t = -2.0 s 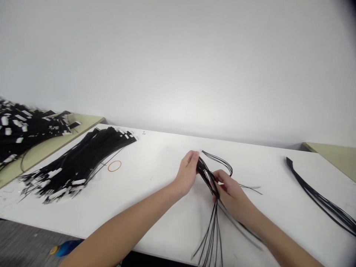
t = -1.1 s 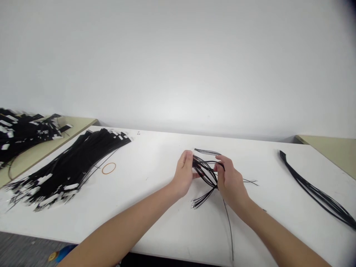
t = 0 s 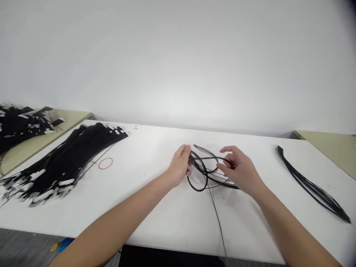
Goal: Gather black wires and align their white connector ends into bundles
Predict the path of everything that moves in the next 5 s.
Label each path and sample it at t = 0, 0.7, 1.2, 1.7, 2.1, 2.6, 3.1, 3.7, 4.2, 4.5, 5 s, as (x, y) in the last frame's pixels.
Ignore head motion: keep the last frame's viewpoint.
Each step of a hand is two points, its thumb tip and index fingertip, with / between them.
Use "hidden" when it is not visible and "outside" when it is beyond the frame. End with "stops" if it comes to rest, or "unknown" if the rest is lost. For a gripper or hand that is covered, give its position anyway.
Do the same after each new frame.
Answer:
black wire harness with white connectors: (204, 171) (202, 170) (205, 174) (207, 176) (208, 176) (207, 177) (205, 175) (205, 174) (203, 173) (203, 173) (210, 180)
left hand: (192, 145)/(191, 155) (190, 141)/(190, 151) (198, 149)/(199, 159) (198, 149)/(198, 159) (199, 149)/(197, 158) (198, 149)/(197, 159) (194, 148)/(192, 156) (193, 147)/(192, 155) (191, 148)/(191, 155) (191, 147)/(192, 155) (201, 152)/(202, 161)
right hand: (219, 164)/(220, 155) (218, 156)/(220, 165) (229, 148)/(227, 154) (228, 158)/(221, 158) (212, 167)/(212, 169) (219, 161)/(220, 157) (282, 159)/(248, 156) (221, 176)/(215, 174) (210, 187)/(208, 192) (210, 171)/(211, 179) (225, 150)/(221, 154)

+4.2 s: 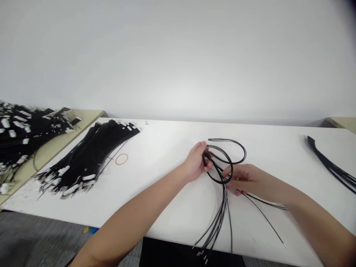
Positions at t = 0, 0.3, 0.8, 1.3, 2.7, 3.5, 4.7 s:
black wire harness with white connectors: (221, 168) (221, 168) (230, 176) (227, 166) (226, 168) (233, 178) (229, 168)
left hand: (207, 141)/(206, 149) (206, 141)/(207, 149) (219, 145)/(219, 155) (210, 140)/(214, 149) (214, 143)/(217, 150) (221, 150)/(218, 156) (212, 140)/(222, 151)
right hand: (231, 182)/(229, 188) (229, 166)/(229, 173) (247, 142)/(241, 147) (233, 158)/(242, 153) (236, 151)/(233, 154) (233, 159)/(231, 158) (227, 164)/(229, 171)

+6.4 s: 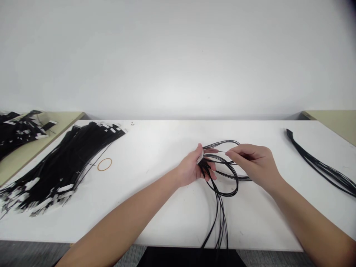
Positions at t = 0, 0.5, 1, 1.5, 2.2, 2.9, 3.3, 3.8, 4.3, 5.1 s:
black wire harness with white connectors: (217, 171) (218, 171) (219, 174) (221, 176) (215, 164) (216, 162) (216, 162) (217, 165) (218, 165) (220, 169)
left hand: (201, 143)/(218, 153) (202, 143)/(219, 151) (208, 147)/(222, 155) (210, 150)/(223, 157) (196, 141)/(210, 142) (195, 141)/(209, 141) (196, 140)/(210, 142) (197, 142)/(212, 144) (200, 143)/(215, 150) (203, 146)/(220, 152)
right hand: (230, 154)/(232, 161) (228, 155)/(232, 163) (225, 155)/(227, 163) (222, 156)/(222, 160) (239, 146)/(237, 149) (218, 168)/(219, 174) (218, 163)/(220, 169) (252, 134)/(244, 134) (244, 141)/(247, 142) (227, 157)/(231, 164)

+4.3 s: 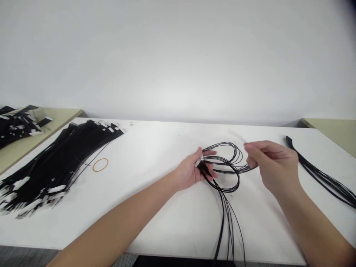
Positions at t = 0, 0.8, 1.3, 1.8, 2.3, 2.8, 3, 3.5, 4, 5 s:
black wire harness with white connectors: (219, 171) (220, 175) (220, 176) (225, 179) (227, 181) (227, 177) (214, 171) (216, 169) (215, 168) (218, 170)
left hand: (201, 147)/(215, 154) (203, 150)/(221, 156) (204, 151)/(222, 157) (212, 157)/(224, 160) (207, 152)/(220, 162) (202, 149)/(215, 154) (195, 145)/(204, 146) (197, 144)/(206, 144) (198, 144)/(205, 143) (200, 144)/(209, 148)
right hand: (246, 147)/(249, 147) (228, 163)/(232, 169) (229, 162)/(231, 167) (229, 161)/(246, 167) (226, 161)/(220, 162) (236, 156)/(232, 151) (251, 145)/(245, 145) (214, 164)/(208, 166) (228, 166)/(225, 161) (258, 137)/(246, 131)

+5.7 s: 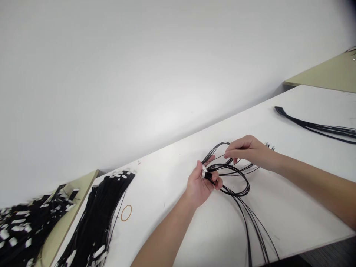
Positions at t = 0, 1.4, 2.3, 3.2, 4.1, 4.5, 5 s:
left hand: (199, 159)/(215, 156) (199, 160)/(214, 156) (203, 160)/(220, 164) (203, 161)/(221, 164) (195, 158)/(207, 152) stops
right hand: (226, 156)/(228, 161) (225, 155)/(227, 162) (222, 163)/(217, 162) (221, 163)/(217, 163) (226, 169)/(227, 171) (223, 178)/(226, 178) (224, 177)/(224, 182)

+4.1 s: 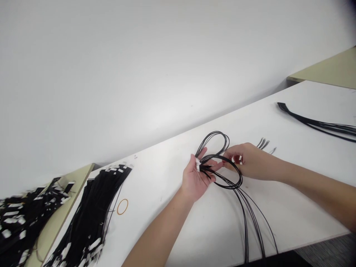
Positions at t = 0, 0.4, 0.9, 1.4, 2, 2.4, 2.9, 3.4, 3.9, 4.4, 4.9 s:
black wire harness with white connectors: (221, 169) (221, 169) (222, 169) (222, 170) (222, 169) (222, 169) (221, 169) (222, 167) (225, 170) (227, 173) (228, 173)
left hand: (193, 153)/(206, 148) (194, 154)/(206, 149) (194, 154)/(207, 149) (195, 154)/(208, 150) (195, 155)/(208, 149) (195, 154)/(208, 150) (195, 153)/(206, 149) (196, 153)/(209, 151) (199, 155)/(215, 154) (203, 157)/(220, 157) (203, 157)/(221, 157)
right hand: (225, 165)/(226, 168) (221, 175)/(224, 175) (223, 174)/(222, 179) (219, 173)/(218, 180) (219, 170)/(217, 175) (217, 166)/(222, 177) (239, 134)/(237, 141) (250, 113)/(245, 117) (229, 153)/(230, 157) (231, 161)/(233, 167) (232, 161)/(234, 167)

